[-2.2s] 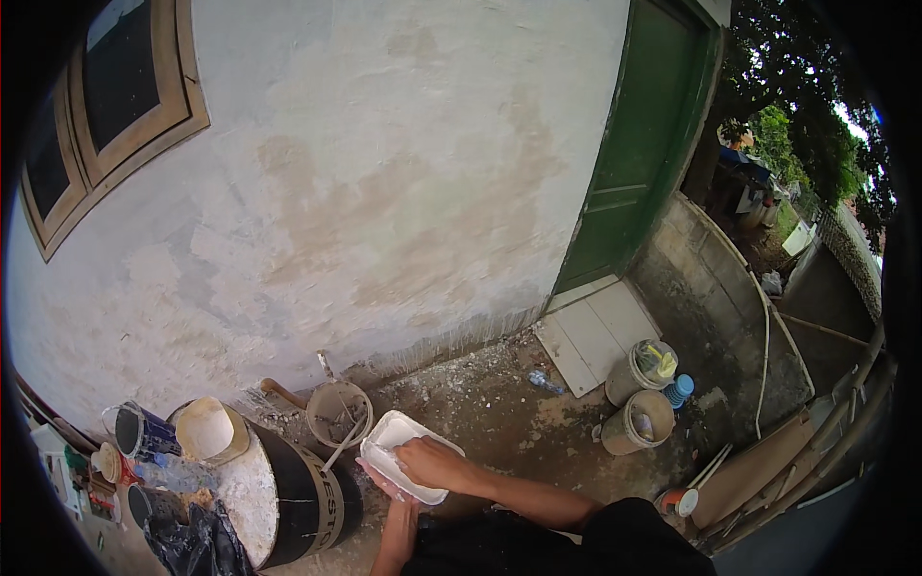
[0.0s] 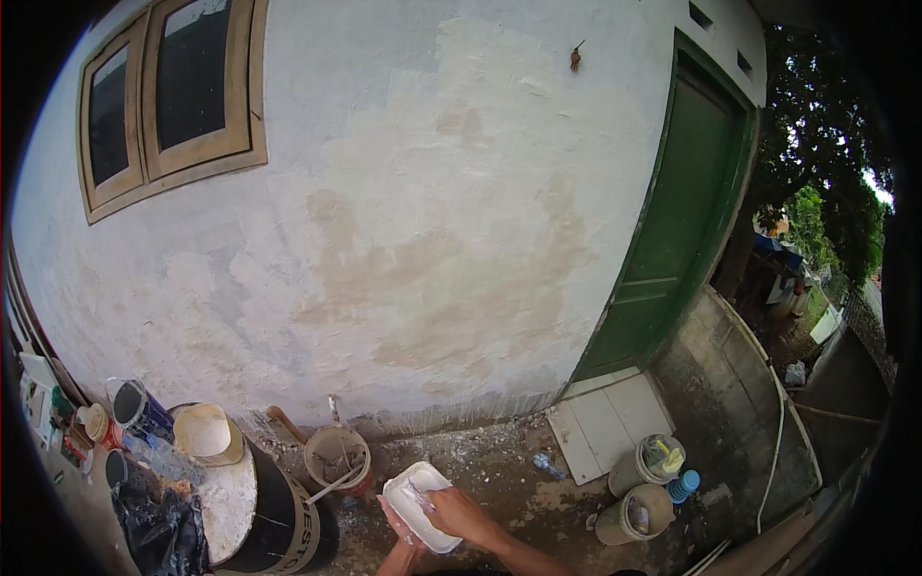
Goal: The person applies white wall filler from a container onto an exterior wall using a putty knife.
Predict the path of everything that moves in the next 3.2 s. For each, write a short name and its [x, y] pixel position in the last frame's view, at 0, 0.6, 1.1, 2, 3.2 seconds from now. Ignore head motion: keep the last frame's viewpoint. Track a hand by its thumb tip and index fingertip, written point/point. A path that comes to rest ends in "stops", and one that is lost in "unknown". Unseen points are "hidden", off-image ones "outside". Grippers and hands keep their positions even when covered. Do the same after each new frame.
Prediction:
white rectangular filler tray: [422, 505] [429, 511] [452, 503] [495, 487] [510, 351]
red-handled putty knife: [419, 498] [432, 499] [466, 476] [543, 466] [525, 328]
right hand: [426, 507]/[432, 504] [435, 507]/[441, 502] [472, 483]/[477, 480] [558, 467]/[550, 453] [546, 330]/[543, 327]

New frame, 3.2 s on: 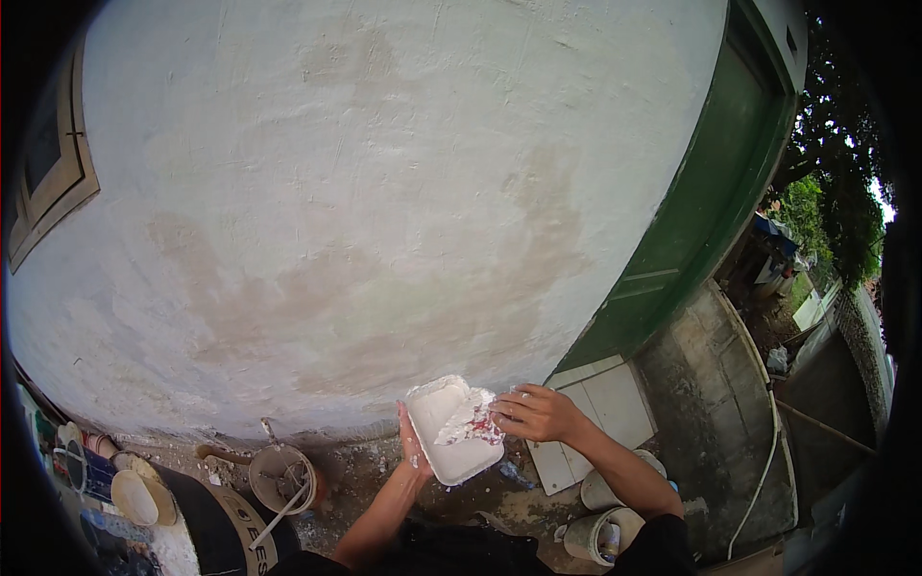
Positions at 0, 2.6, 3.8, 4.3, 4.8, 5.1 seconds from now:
white rectangular filler tray: [454, 429] hidden [406, 435] [405, 435] [422, 435] [421, 439]
red-handled putty knife: [473, 419] [524, 183] [516, 208] [501, 256] [438, 408] [441, 409]
right hand: [506, 424]/[501, 420] [551, 183]/[552, 178] [543, 200]/[542, 194] [517, 261]/[517, 257] [443, 413]/[450, 409] [446, 414]/[452, 409]

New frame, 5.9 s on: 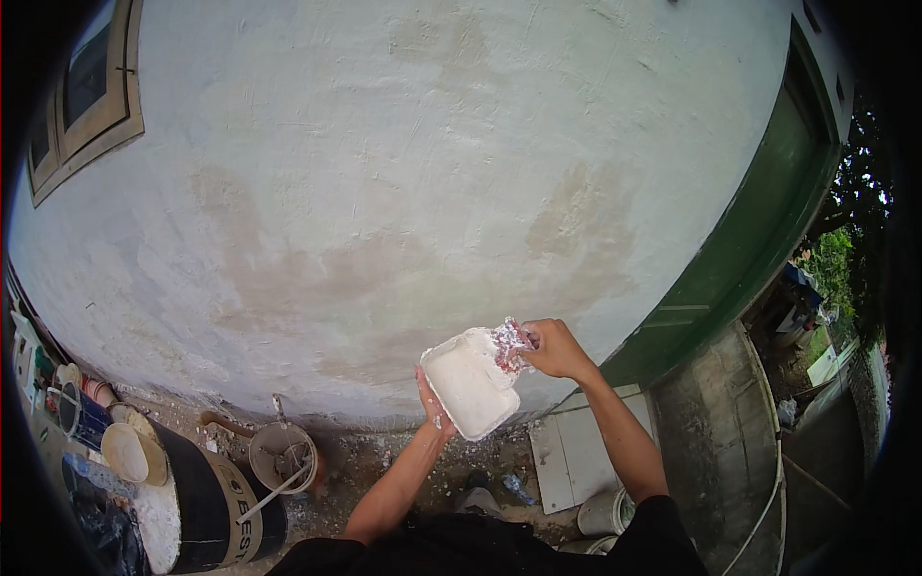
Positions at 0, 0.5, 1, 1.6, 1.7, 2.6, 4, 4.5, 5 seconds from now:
white rectangular filler tray: [470, 383] [459, 396] [449, 406] [438, 418] [439, 418] [444, 429] [444, 423] [436, 423] [429, 424]
red-handled putty knife: [506, 347] [512, 233] [510, 274] [511, 299] [478, 371] [472, 402] [472, 400] [512, 259] [535, 240]
left hand: [411, 366]/[463, 350] [401, 379]/[445, 362] unknown
right hand: [517, 351]/[518, 342] [536, 236]/[538, 231] [534, 274]/[535, 272] [527, 297]/[537, 295] [497, 366]/[506, 360] [475, 407]/[485, 402] [484, 403]/[480, 395] [530, 267]/[533, 262] [554, 245]/[554, 239]

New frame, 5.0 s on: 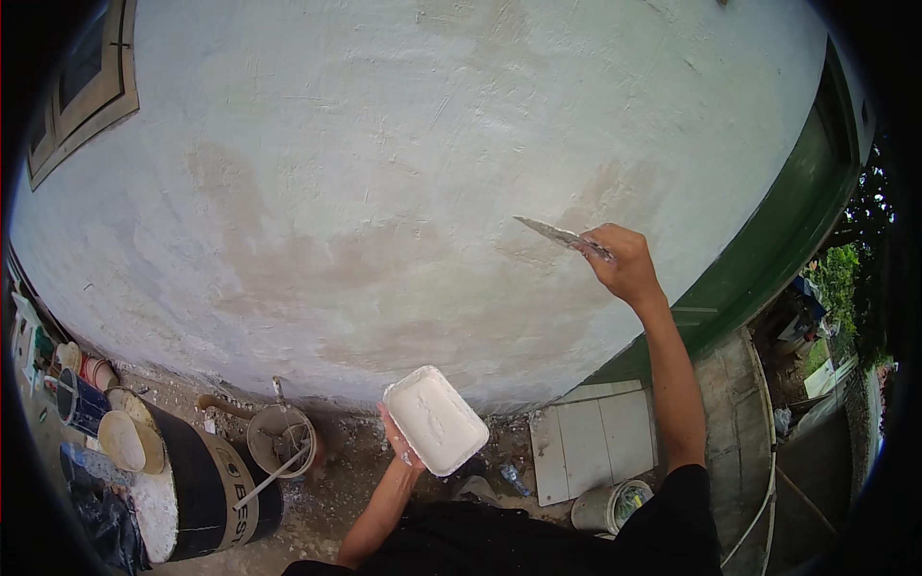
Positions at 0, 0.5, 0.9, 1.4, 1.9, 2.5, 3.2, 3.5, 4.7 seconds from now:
red-handled putty knife: [562, 238] [571, 207] [531, 252] [530, 287] [553, 216] [555, 208] [479, 396] stops
right hand: [581, 245]/[583, 239] [593, 222]/[596, 218] [529, 284]/[529, 280] [548, 309]/[546, 305] [579, 222]/[582, 219] [585, 208]/[584, 199] [487, 404]/[496, 399] [482, 413]/[487, 406] [476, 408]/[485, 403]

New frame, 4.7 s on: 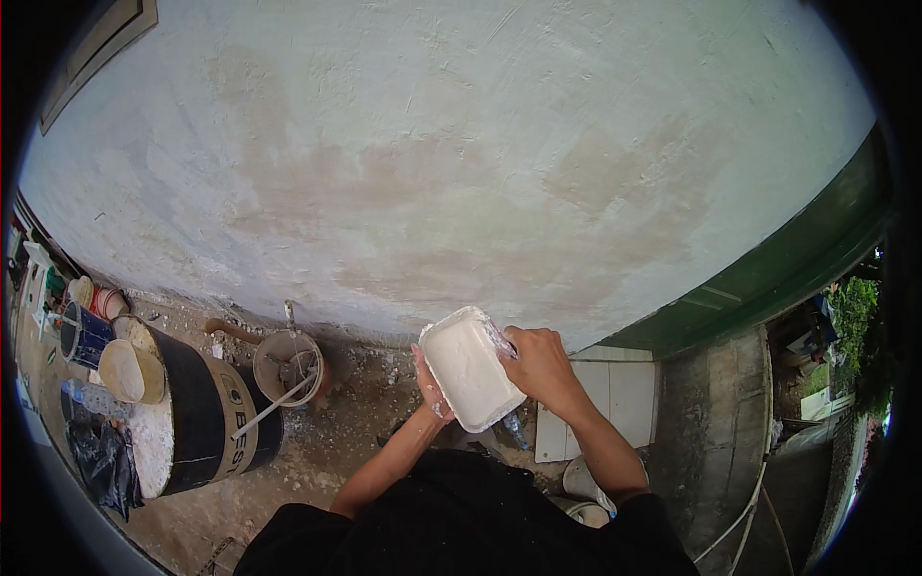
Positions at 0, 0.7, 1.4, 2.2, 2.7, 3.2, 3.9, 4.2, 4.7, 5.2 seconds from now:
white rectangular filler tray: [471, 369] [505, 320] [530, 290] [504, 312] [520, 316] [528, 311] [538, 284] [523, 287] [519, 300] [522, 296]
red-handled putty knife: [500, 341] [540, 283] [566, 158] [619, 157] [551, 288] [553, 284] [568, 167] [587, 149] [603, 143] [549, 274]
left hand: [406, 344]/[461, 325] [445, 284]/[505, 277] [473, 255]/[527, 248] [440, 285]/[496, 269] [458, 288]/[515, 273] [467, 280]/[523, 267] [478, 258]/[530, 245] [461, 265]/[512, 249] [457, 275]/[510, 259] [461, 272]/[516, 255]
right hand: [502, 352]/[512, 348] [544, 295]/[553, 289] [594, 164]/[599, 159] [631, 177]/[635, 177] [559, 295]/[563, 286] [559, 291]/[566, 281] [592, 168]/[597, 163] [610, 161]/[619, 159] [625, 152]/[633, 153] [558, 276]/[563, 270]

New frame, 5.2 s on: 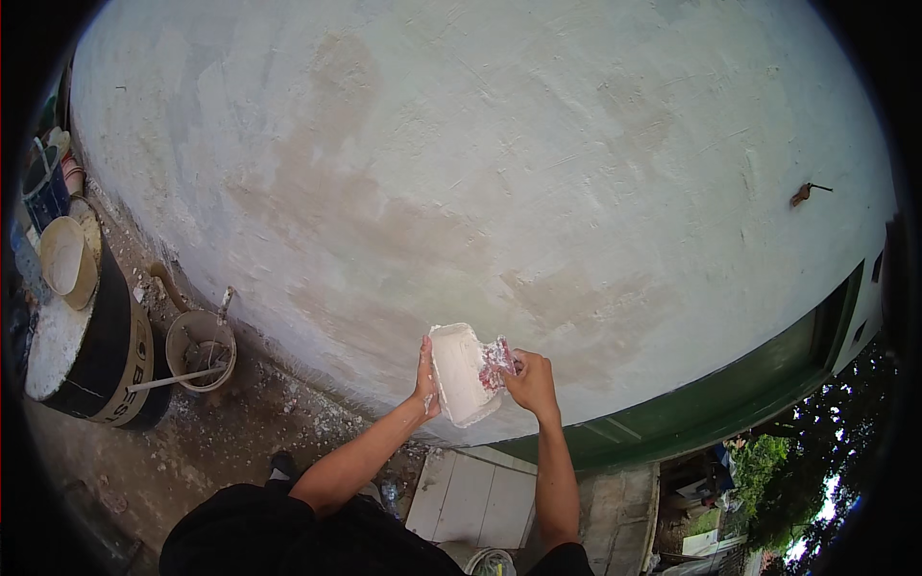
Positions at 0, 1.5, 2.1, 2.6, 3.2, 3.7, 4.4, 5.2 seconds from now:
white rectangular filler tray: [464, 374] [457, 379] [447, 382] [437, 391] [437, 412] [438, 416] [442, 404] [455, 377]
red-handled putty knife: [494, 363] [517, 312] [522, 319] [525, 360] [469, 406] [473, 404] [438, 396] [463, 390]
left hand: [421, 335]/[469, 339] [419, 340]/[454, 344] [409, 338]/[446, 343] [396, 350]/[438, 354] [398, 369]/[439, 375] [397, 373]/[440, 378] [394, 374]/[431, 381] [417, 339]/[455, 347]
right hand: [501, 367]/[506, 364] [531, 328]/[535, 326] [537, 330]/[540, 326] [538, 366]/[543, 362] [477, 418]/[481, 411] [475, 415]/[481, 411] [434, 418]/[439, 415] [470, 416]/[470, 411]

